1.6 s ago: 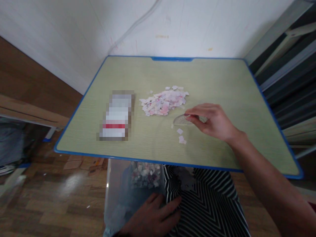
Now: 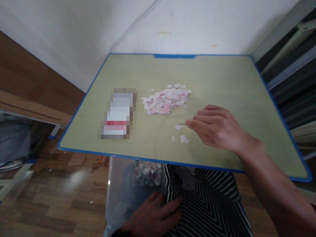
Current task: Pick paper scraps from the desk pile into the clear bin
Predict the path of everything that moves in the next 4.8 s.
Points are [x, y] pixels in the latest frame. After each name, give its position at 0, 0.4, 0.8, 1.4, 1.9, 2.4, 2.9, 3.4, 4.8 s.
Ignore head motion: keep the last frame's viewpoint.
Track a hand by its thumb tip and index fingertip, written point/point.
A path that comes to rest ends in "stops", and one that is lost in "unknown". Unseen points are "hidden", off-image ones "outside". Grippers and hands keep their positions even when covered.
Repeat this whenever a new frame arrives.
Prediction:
clear plastic protractor: [191, 124] [190, 124] [190, 128] [193, 126] [193, 127] [194, 130] [186, 130] [188, 127] [209, 114]
small white paper scrap: [178, 127] [177, 127] [178, 131] [180, 128] [181, 128] [182, 130] [183, 135] [183, 135] hidden
right hand: [193, 124]/[190, 130] [194, 124]/[192, 127] [195, 126]/[194, 131] [195, 125]/[195, 129] [199, 125]/[197, 130] [201, 127]/[199, 133] [191, 131]/[189, 130] [192, 126]/[192, 127] [209, 110]/[213, 113]

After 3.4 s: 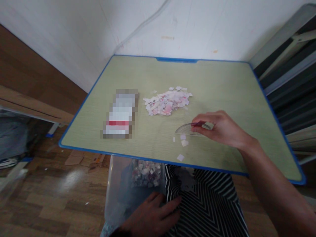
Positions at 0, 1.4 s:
clear plastic protractor: [188, 129] [209, 117]
right hand: [192, 128]/[192, 129] [208, 113]/[212, 116]

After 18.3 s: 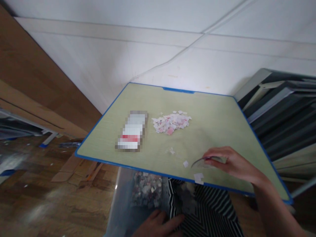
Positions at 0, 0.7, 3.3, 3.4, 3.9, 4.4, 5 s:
clear plastic protractor: [202, 163] [201, 166] [167, 139] [166, 138] [164, 134] [167, 137] [167, 139]
right hand: [205, 160]/[202, 162] [203, 164]/[200, 164] [169, 137]/[165, 135] [169, 137]/[166, 136] [168, 135]/[164, 133] [170, 135]/[166, 134] [171, 136]/[167, 136]

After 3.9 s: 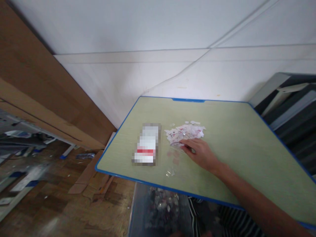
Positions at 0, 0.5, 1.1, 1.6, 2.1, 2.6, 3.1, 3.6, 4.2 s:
clear plastic protractor: [179, 145] [182, 149] [183, 151] [183, 151] [183, 151] [183, 151] [183, 152] [190, 151] [172, 163]
right hand: [183, 146]/[178, 145] [185, 147]/[181, 146] [187, 148]/[182, 148] [187, 149]/[183, 148] [187, 149]/[183, 149] [187, 149]/[182, 149] [187, 150]/[183, 149] [193, 148]/[194, 152] [176, 159]/[173, 158]

